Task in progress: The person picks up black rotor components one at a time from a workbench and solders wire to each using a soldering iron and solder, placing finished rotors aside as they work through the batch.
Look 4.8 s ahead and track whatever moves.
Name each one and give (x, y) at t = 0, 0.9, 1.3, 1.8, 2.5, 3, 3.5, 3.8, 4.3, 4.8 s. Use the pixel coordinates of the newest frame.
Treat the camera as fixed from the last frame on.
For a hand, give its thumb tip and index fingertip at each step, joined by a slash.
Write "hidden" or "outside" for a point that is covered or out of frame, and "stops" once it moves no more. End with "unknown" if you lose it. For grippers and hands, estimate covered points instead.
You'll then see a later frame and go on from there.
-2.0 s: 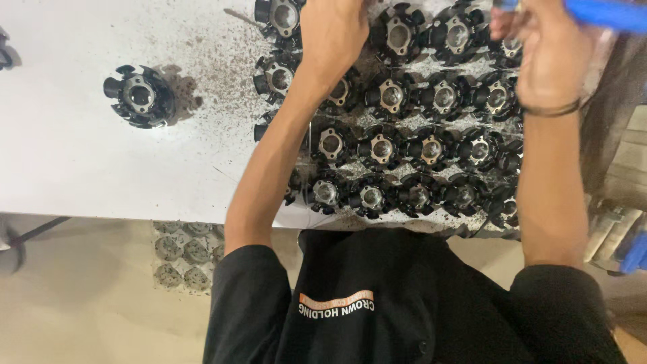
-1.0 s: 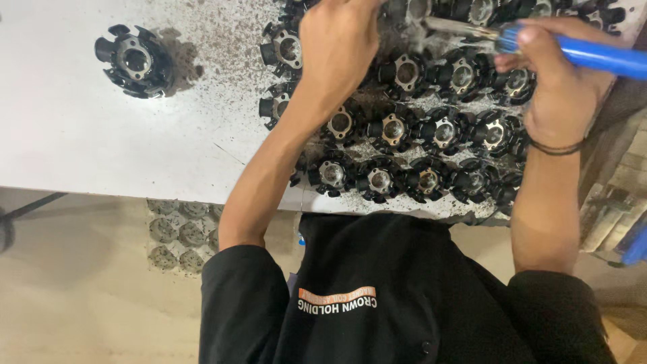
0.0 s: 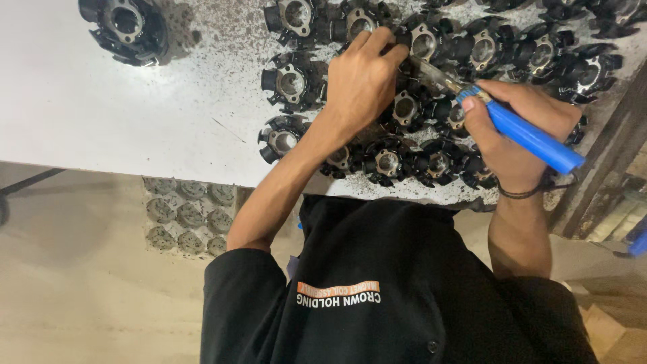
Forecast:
blue-handled soldering iron: (490, 109) (466, 182) (462, 185) (460, 186) (448, 240) (445, 245) (432, 222) (414, 222) (409, 225) (427, 169)
thin solder wire: (406, 69) (387, 123) (389, 122) (378, 142) (362, 171) (379, 175) (346, 175) (326, 175) (286, 165) (244, 154)
left hand: (386, 67)/(401, 52) (365, 133)/(379, 117) (371, 135)/(383, 117) (375, 138)/(386, 123) (336, 184)/(357, 165) (364, 193)/(376, 179) (311, 177)/(324, 166) (303, 192)/(317, 172) (312, 196)/(321, 175) (320, 108)/(332, 92)
right hand: (470, 98)/(480, 86) (457, 176)/(465, 163) (453, 180)/(463, 162) (449, 175)/(459, 164) (446, 242)/(453, 224) (435, 240)/(444, 224) (429, 225)/(432, 206) (410, 226)/(414, 206) (401, 226)/(405, 203) (428, 180)/(444, 157)

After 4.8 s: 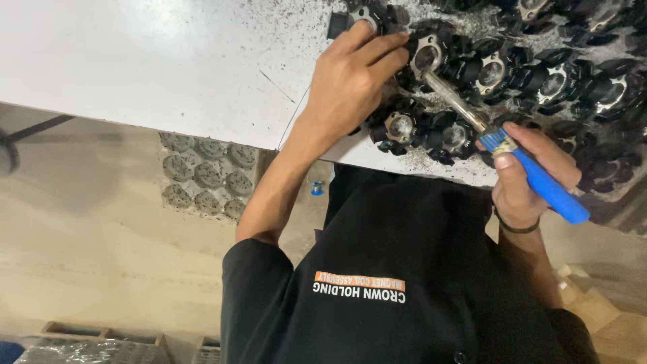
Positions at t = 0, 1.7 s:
blue-handled soldering iron: (503, 147) (545, 86)
left hand: (386, 65)/(407, 45) outside
right hand: (504, 158)/(526, 133) (552, 99)/(593, 75)

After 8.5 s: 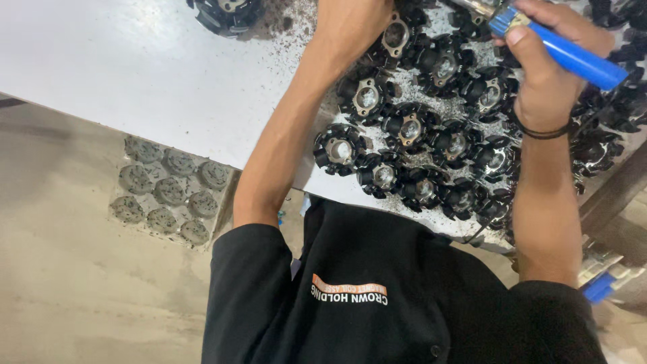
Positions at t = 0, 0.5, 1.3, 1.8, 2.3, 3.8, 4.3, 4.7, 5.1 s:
blue-handled soldering iron: (521, 27) (537, 18) (478, 108) (465, 110) (484, 95) (448, 184) (403, 218) (397, 224) (398, 225)
right hand: (518, 34)/(516, 12) (524, 24)/(521, 20) (478, 106)/(478, 88) (468, 105)/(471, 85) (476, 82)/(476, 67) (457, 174)/(455, 154) (409, 218)/(416, 196) (404, 222)/(408, 202) (398, 216)/(402, 196)

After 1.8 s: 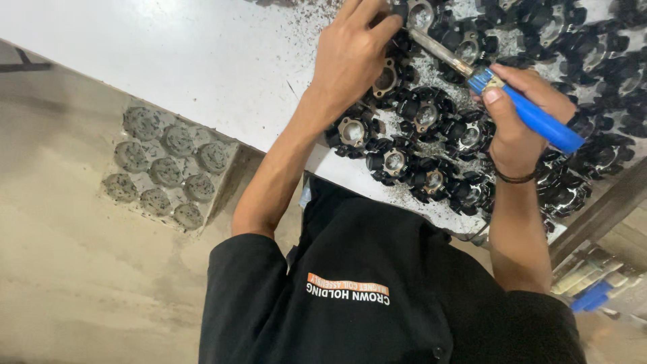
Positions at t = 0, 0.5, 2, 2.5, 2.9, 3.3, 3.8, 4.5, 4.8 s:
blue-handled soldering iron: (492, 87) (516, 69) (470, 162) (413, 203) (409, 207) (411, 207) (465, 210) outside (618, 319)
thin solder wire: hidden hidden hidden (343, 150) (342, 149) (345, 148) (310, 198) (483, 289) (475, 275)
left hand: (378, 39)/(395, 21) (387, 34)/(395, 19) (336, 113)/(340, 102) (326, 156)/(332, 147) (327, 156)/(332, 146) (330, 157)/(340, 147) (301, 194)/(312, 191) (481, 285)/(484, 289) (476, 271)/(476, 273)
right hand: (491, 87)/(495, 67) (503, 61)/(504, 45) (476, 157)/(475, 137) (416, 206)/(425, 185) (412, 209)/(419, 189) (407, 202)/(413, 181) (457, 201)/(462, 179) (583, 363)/(582, 356) (606, 331)/(598, 309)

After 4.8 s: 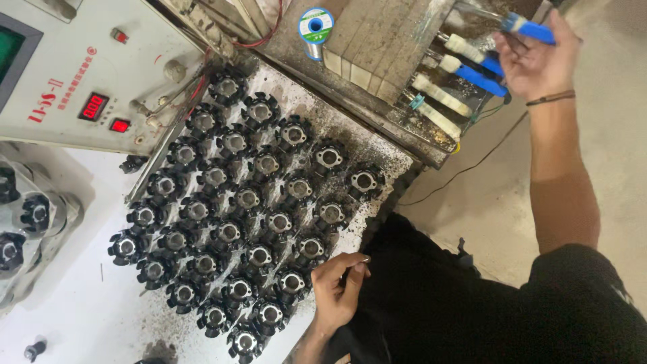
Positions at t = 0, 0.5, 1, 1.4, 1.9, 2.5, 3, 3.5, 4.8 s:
blue-handled soldering iron: (514, 24) (489, 21) (489, 21) hidden hidden hidden hidden hidden hidden
cream-handled soldering iron with teal collar: (423, 106) (423, 108) (467, 163) (328, 223) (281, 272) (289, 309) (271, 302) (281, 300) (281, 300)
thin solder wire: (365, 261) (353, 263) (333, 262) (327, 260) (285, 294) (253, 348) outside (251, 344) hidden
left hand: (357, 263)/(364, 258) (346, 265)/(351, 262) (332, 265)/(337, 259) (335, 248)/(336, 240) (285, 304)/(281, 295) (259, 356)/(248, 356) outside (260, 351)/(249, 349) (258, 352)/(246, 345)
right hand: (553, 16)/(519, 26) (437, 108)/(449, 94) (468, 175)/(482, 169) (351, 229)/(344, 219) (294, 284)/(272, 257) (289, 313)/(276, 306) (269, 304)/(262, 299) (279, 305)/(272, 296) (281, 306)/(273, 297)

